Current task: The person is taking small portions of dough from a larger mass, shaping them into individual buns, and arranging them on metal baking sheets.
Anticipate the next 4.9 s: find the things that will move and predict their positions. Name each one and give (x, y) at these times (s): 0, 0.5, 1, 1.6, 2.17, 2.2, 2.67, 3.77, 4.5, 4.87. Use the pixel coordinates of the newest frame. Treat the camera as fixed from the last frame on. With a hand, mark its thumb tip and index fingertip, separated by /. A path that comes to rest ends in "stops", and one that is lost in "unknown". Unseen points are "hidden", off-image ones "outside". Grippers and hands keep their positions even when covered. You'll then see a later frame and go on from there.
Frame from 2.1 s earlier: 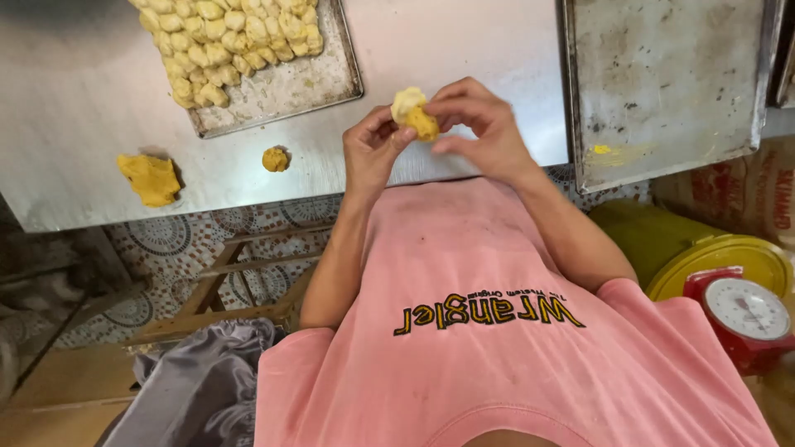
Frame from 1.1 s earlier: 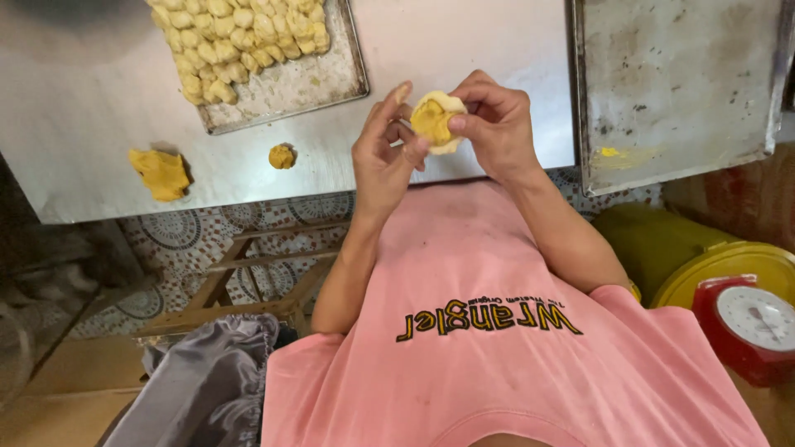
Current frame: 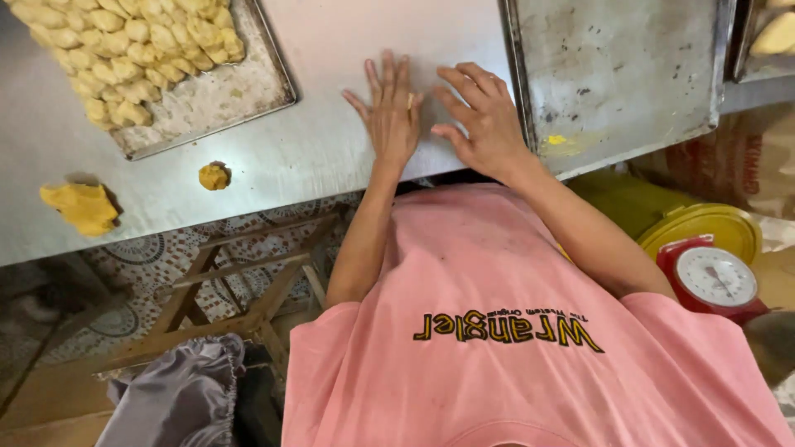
pale dough bun: (412, 102) (386, 112) (380, 123) (466, 84) (564, 40) (603, 15) outside hidden hidden hidden
small yellow filling ball: (214, 176) (214, 176) (214, 176) (214, 176) (218, 187) (219, 188) (288, 171) hidden (355, 140) (366, 137)
left hand: (430, 102)/(410, 76) (374, 149)/(329, 104) (258, 211)/(233, 177) (202, 211)/(183, 194) (234, 184)/(208, 175) (237, 185)/(211, 177) (305, 177)/(263, 164) (131, 119)/(127, 113) (333, 159)/(315, 154) (344, 158)/(312, 125)
right hand: (431, 132)/(436, 94) (378, 103)/(378, 67) (363, 85)/(367, 62) (352, 94)/(371, 48) (542, 65)/(561, 28) (577, 41)/outside unknown

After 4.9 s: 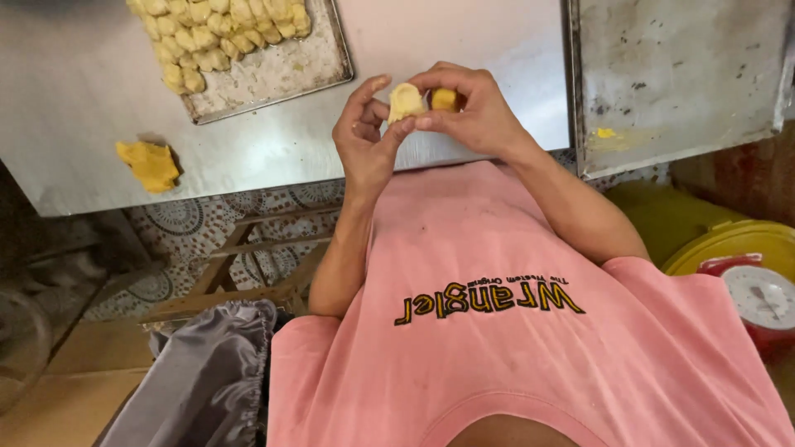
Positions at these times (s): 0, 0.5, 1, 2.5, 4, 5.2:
pale dough bun: (405, 103) (375, 111) (382, 111) (456, 105) (456, 99) (600, 6)
small yellow filling ball: (443, 99) (413, 122) (391, 123) hidden hidden hidden
left hand: (419, 119)/(391, 85) (378, 117)/(375, 124) (391, 123)/(387, 105) (449, 96)/(465, 65) (338, 161)/(312, 121) (347, 192)/(338, 176)
right hand: (413, 120)/(411, 100) (376, 127)/(394, 122) (389, 139)/(385, 93) (452, 120)/(463, 87) (447, 61)/(447, 32) (580, 26)/outside

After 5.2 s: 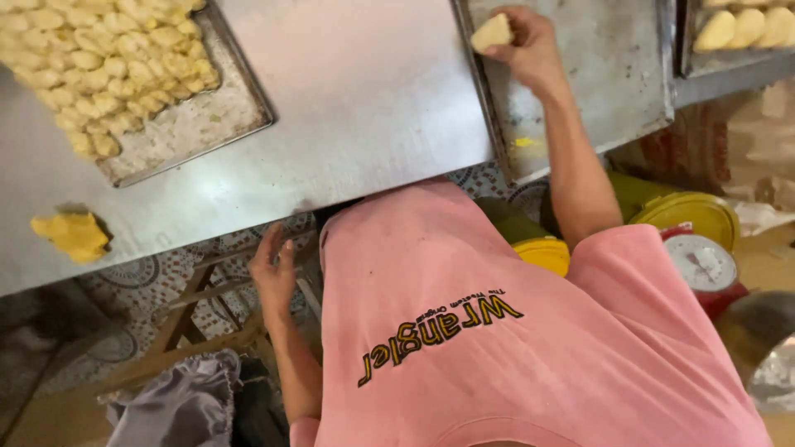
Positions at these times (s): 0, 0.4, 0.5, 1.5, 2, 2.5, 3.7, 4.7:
pale dough bun: (492, 34) (485, 11) (482, 17) stops
large lump of yellow filling: (72, 235) (72, 235) (62, 228) (365, 92) (372, 96) hidden hidden (176, 203)
left hand: (286, 242)/(276, 226) (93, 228)/(34, 253) (95, 204)/(19, 237) (337, 132)/(309, 82) (258, 145)/(260, 119) (275, 162)/(283, 147) unknown
right hand: (480, 51)/(490, 16) (460, 48)/(466, 36) (414, 99)/(417, 86) (345, 127)/(354, 81) (326, 137)/(348, 95) unknown

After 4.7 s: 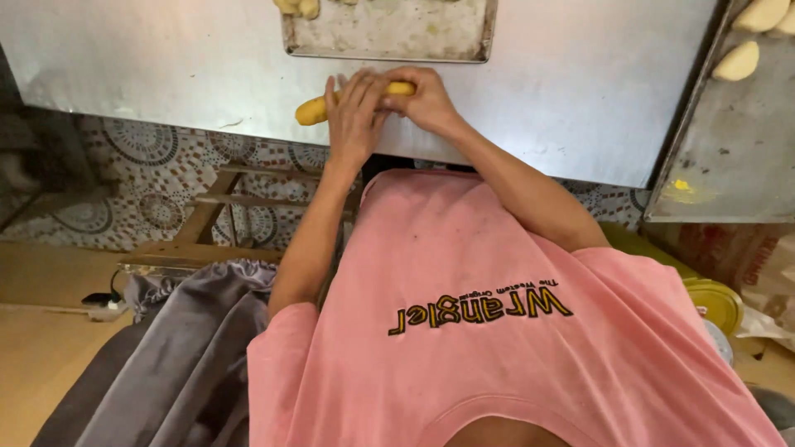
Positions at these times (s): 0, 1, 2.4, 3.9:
pale dough bun: hidden (310, 0) (527, 115) (681, 118)
small yellow filling piece: hidden (497, 119) (567, 123) (671, 118)
left hand: (385, 109)/(385, 77) outside (529, 101)/(526, 108) (712, 144)/(710, 78)
right hand: (378, 101)/(377, 85) (486, 112)/(499, 107) (543, 130)/(564, 100) (681, 121)/(693, 108)

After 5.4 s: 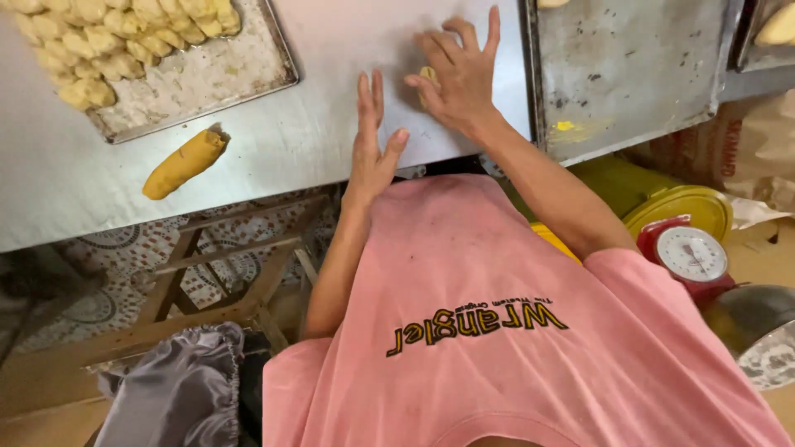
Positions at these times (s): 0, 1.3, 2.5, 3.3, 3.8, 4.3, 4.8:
pale dough bun: (429, 84) (424, 109) outside stops
pale dough bun: hidden hidden (49, 119) (61, 90) (324, 179) (426, 152) (389, 198)
large lump of yellow filling: (185, 163) (180, 165) (333, 146) (234, 139) stops
small yellow filling piece: hidden hidden hidden (382, 146) (392, 127) (438, 113) (392, 159)
left hand: (406, 128)/(365, 78) (225, 157)/(193, 132) (348, 159)/(329, 139) (125, 90)/(99, 79) (351, 148)/(320, 105) (395, 126)/(398, 133) (394, 165)/(387, 138)
right hand: (409, 78)/(417, 42) (420, 89)/(434, 52) (336, 151)/(332, 121) (369, 104)/(386, 133) (344, 135)/(344, 129) (421, 138)/(424, 96) (403, 168)/(396, 123)

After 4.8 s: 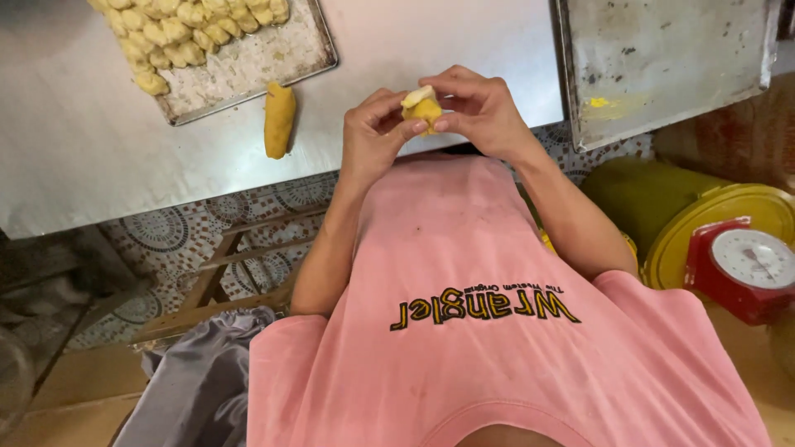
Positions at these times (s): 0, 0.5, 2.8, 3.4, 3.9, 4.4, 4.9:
pale dough bun: (420, 99) (445, 87) (428, 57) (522, 29) (613, 1) outside outside
large lump of yellow filling: (280, 119) (280, 119) (280, 119) (280, 119) (412, 110) (411, 103) (319, 117)
small yellow filling piece: (424, 114) (433, 90) hidden hidden hidden hidden hidden
left hand: (425, 120)/(419, 96) (409, 101)/(396, 68) (426, 103)/(416, 44) (322, 119)/(325, 99) (447, 135)/(440, 93) (443, 119)/(438, 74) (347, 114)/(333, 112)
right hand: (434, 120)/(427, 76) (429, 91)/(433, 68) (432, 38)/(422, 1) (419, 50)/outside (562, 55)/(582, 24) outside (338, 117)/(332, 97)

